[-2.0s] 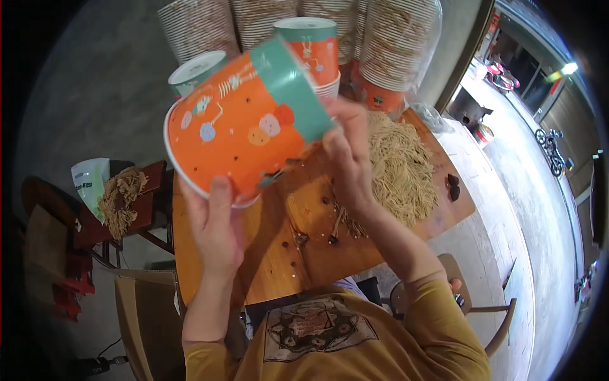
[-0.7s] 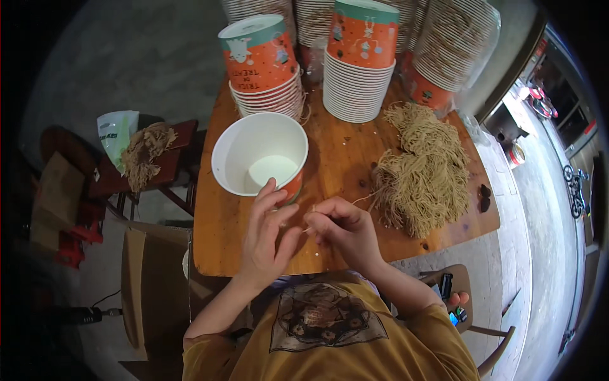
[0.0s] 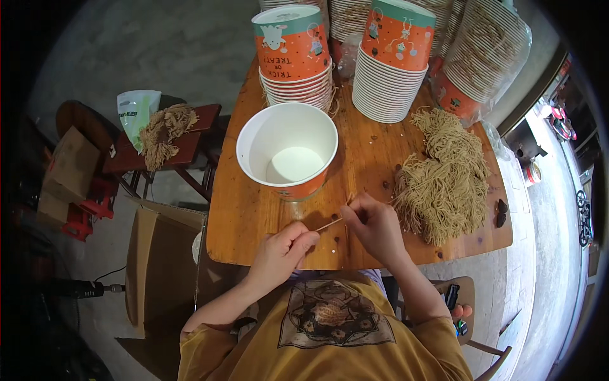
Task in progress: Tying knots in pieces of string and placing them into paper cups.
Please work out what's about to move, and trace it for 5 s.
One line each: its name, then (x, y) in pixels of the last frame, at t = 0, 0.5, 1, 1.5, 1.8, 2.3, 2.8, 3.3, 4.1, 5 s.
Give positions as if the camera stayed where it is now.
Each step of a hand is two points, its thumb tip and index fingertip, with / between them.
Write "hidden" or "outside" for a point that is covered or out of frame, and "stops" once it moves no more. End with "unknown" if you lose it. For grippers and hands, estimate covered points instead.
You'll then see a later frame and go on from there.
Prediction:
orange paper bucket with white interior: (287, 150) (287, 150) (287, 150) (283, 152) (308, 152) (312, 150) (317, 150) (329, 158) (354, 161) (354, 161)
piece of tan twine: (329, 225) (391, 237) (366, 224) (342, 212) (345, 202) (329, 188) (331, 183) (342, 182) (361, 181) (376, 178)
left hand: (312, 234)/(310, 240) (319, 243)/(307, 237) (330, 247)/(323, 240) (226, 165)/(237, 153) (282, 192)/(292, 184) (305, 181)/(320, 162) (314, 185)/(329, 164) (337, 192)/(344, 187) (366, 178)/(362, 175) (367, 178)/(367, 177)
right hand: (343, 212)/(352, 208) (323, 239)/(324, 233) (338, 236)/(340, 235) (346, 213)/(344, 216) (348, 206)/(349, 209) (330, 197)/(341, 195) (332, 192)/(342, 191) (343, 202)/(352, 201) (365, 172)/(366, 172) (383, 180)/(385, 180)

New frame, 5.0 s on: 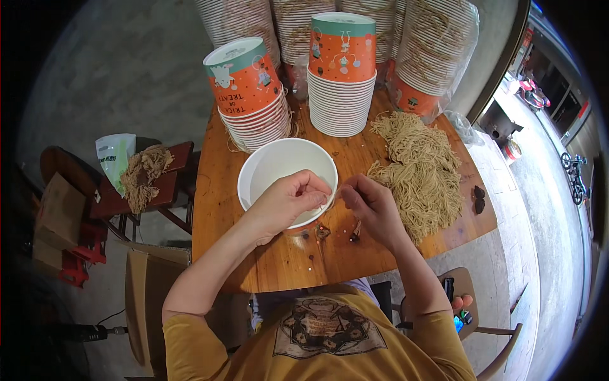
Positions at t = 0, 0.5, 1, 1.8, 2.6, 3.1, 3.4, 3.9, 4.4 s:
piece of tan twine: (335, 193) (337, 193) (346, 182) (346, 184) (343, 192) (334, 209) (342, 200) (334, 207) (326, 201)
left hand: (325, 195)/(326, 195) (331, 195)/(330, 195) (335, 198)/(332, 199) (333, 195)/(332, 197) (332, 197)/(333, 199) (329, 199)/(331, 198) (329, 207)/(331, 201) (321, 215)/(326, 200) (320, 195)/(317, 190)
right hand: (342, 194)/(345, 194) (334, 184)/(336, 181) (340, 199)/(348, 197) (338, 204)/(346, 209) (338, 206)/(347, 203) (329, 214)/(337, 210) (355, 199)/(348, 196) (339, 211)/(340, 202) (328, 210)/(332, 205)

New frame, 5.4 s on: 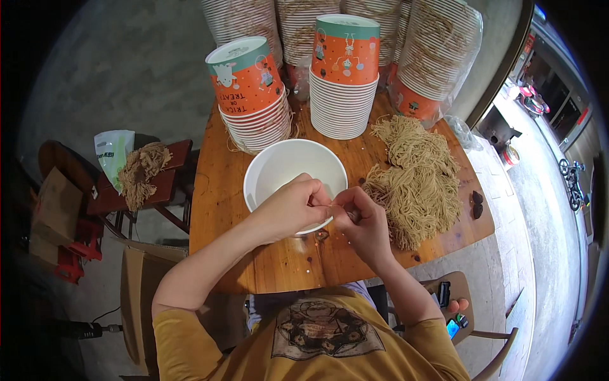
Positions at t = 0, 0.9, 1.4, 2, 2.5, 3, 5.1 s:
left hand: (327, 213)/(323, 208) (321, 204)/(321, 196) (328, 205)/(324, 203) (337, 204)/(334, 193) (337, 202)/(335, 190) (331, 201)/(332, 197) (331, 202)/(330, 198)
right hand: (332, 212)/(337, 207) (336, 208)/(344, 206) (335, 210)/(345, 207) (343, 205)/(348, 207) (342, 205)/(347, 198) (350, 200)/(353, 196) (348, 207)/(341, 214)

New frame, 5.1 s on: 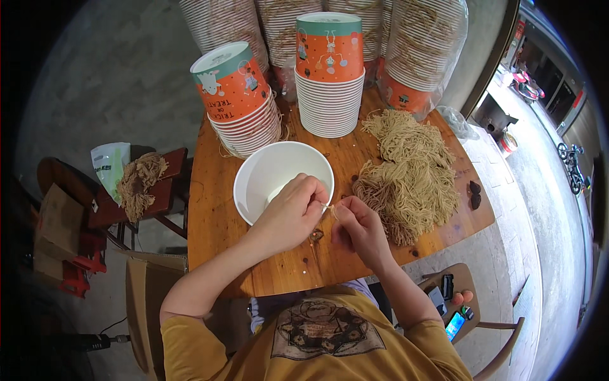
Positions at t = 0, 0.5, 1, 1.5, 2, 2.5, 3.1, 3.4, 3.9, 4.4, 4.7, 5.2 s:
orange paper bucket with white interior: (284, 188) (284, 188) (284, 188) (284, 188) (284, 188) (284, 188) (284, 188) (284, 188) (284, 188) (284, 188) (284, 188) (268, 204)
piece of tan twine: (330, 209) (336, 209) (331, 212) (330, 210) (330, 207) (337, 202) (335, 209) (330, 209) (315, 217) (315, 241) (296, 221) (300, 191)
left hand: (320, 203)/(319, 198) (326, 206)/(322, 203) (323, 206)/(321, 205) (324, 202)/(319, 209) (324, 201)/(320, 206) (324, 206)/(319, 205) (325, 207)/(318, 203) (321, 210)/(311, 205) (296, 239)/(288, 222) (292, 239)/(298, 219) (227, 224)/(239, 225) (261, 218)/(256, 200)
right hand: (338, 206)/(332, 213) (339, 209)/(337, 211) (337, 208)/(333, 212) (329, 217)/(339, 208) (332, 211)/(339, 206) (348, 202)/(349, 199) (332, 217)/(340, 209) (335, 215)/(340, 217) (332, 208)/(327, 206) (336, 234)/(326, 235) (376, 206)/(370, 210) (393, 180)/(384, 181)

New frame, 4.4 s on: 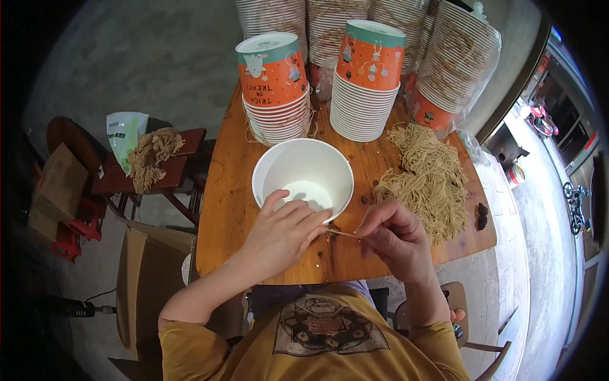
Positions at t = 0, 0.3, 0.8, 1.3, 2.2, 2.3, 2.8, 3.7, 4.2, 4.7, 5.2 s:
orange paper bucket with white interior: (303, 183) (303, 183) (292, 194) (289, 192) (293, 194) (295, 194) (295, 186) (295, 184) (297, 184) (310, 193) (325, 195)
piece of tan twine: (343, 233) (330, 210) (335, 183) (316, 172) (331, 158) (337, 161) (322, 179) (332, 167) (337, 166) (337, 183) (323, 182)
left hand: (315, 230)/(324, 211) (249, 207)/(262, 209) (289, 204)/(287, 187) (281, 210)/(286, 201) (304, 214)/(309, 204) (308, 217)/(313, 207) (309, 218)/(313, 208) (310, 214)/(312, 202) (316, 216)/(327, 194) (335, 215)/(334, 214) (355, 203)/(360, 201)
right hand: (369, 226)/(360, 226) (406, 207)/(400, 209) (422, 187)/(413, 186) (352, 184)/(343, 176) (334, 216)/(335, 213) (334, 225)/(336, 219) (342, 223)/(339, 218) (336, 217)/(341, 212) (332, 216)/(340, 214) (350, 237)/(354, 232) (357, 200)/(360, 195)

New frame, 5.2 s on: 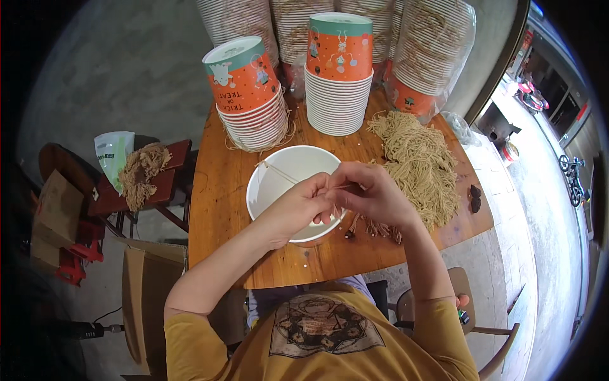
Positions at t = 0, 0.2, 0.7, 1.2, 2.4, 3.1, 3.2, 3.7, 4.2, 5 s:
piece of tan twine: (297, 182) (312, 186) (333, 160) (326, 160) (319, 183) (302, 181) (302, 180) (300, 183) (300, 182) (298, 186)
left hand: (333, 200)/(338, 197) (340, 204)/(343, 199) (348, 213)/(350, 213) (347, 208)/(348, 209) (345, 211)/(352, 205) (349, 203)/(348, 203) (350, 203)/(350, 205) (356, 199)/(355, 203) (352, 208)/(355, 207) (348, 219)/(351, 206)
right hand: (333, 197)/(336, 191) (333, 185)/(334, 180) (352, 180)/(357, 173) (344, 218)/(355, 217) (365, 208)/(367, 205) (352, 199)/(357, 190) (353, 194)/(358, 186) (361, 210)/(368, 206) (346, 228)/(355, 219) (369, 213)/(368, 206)

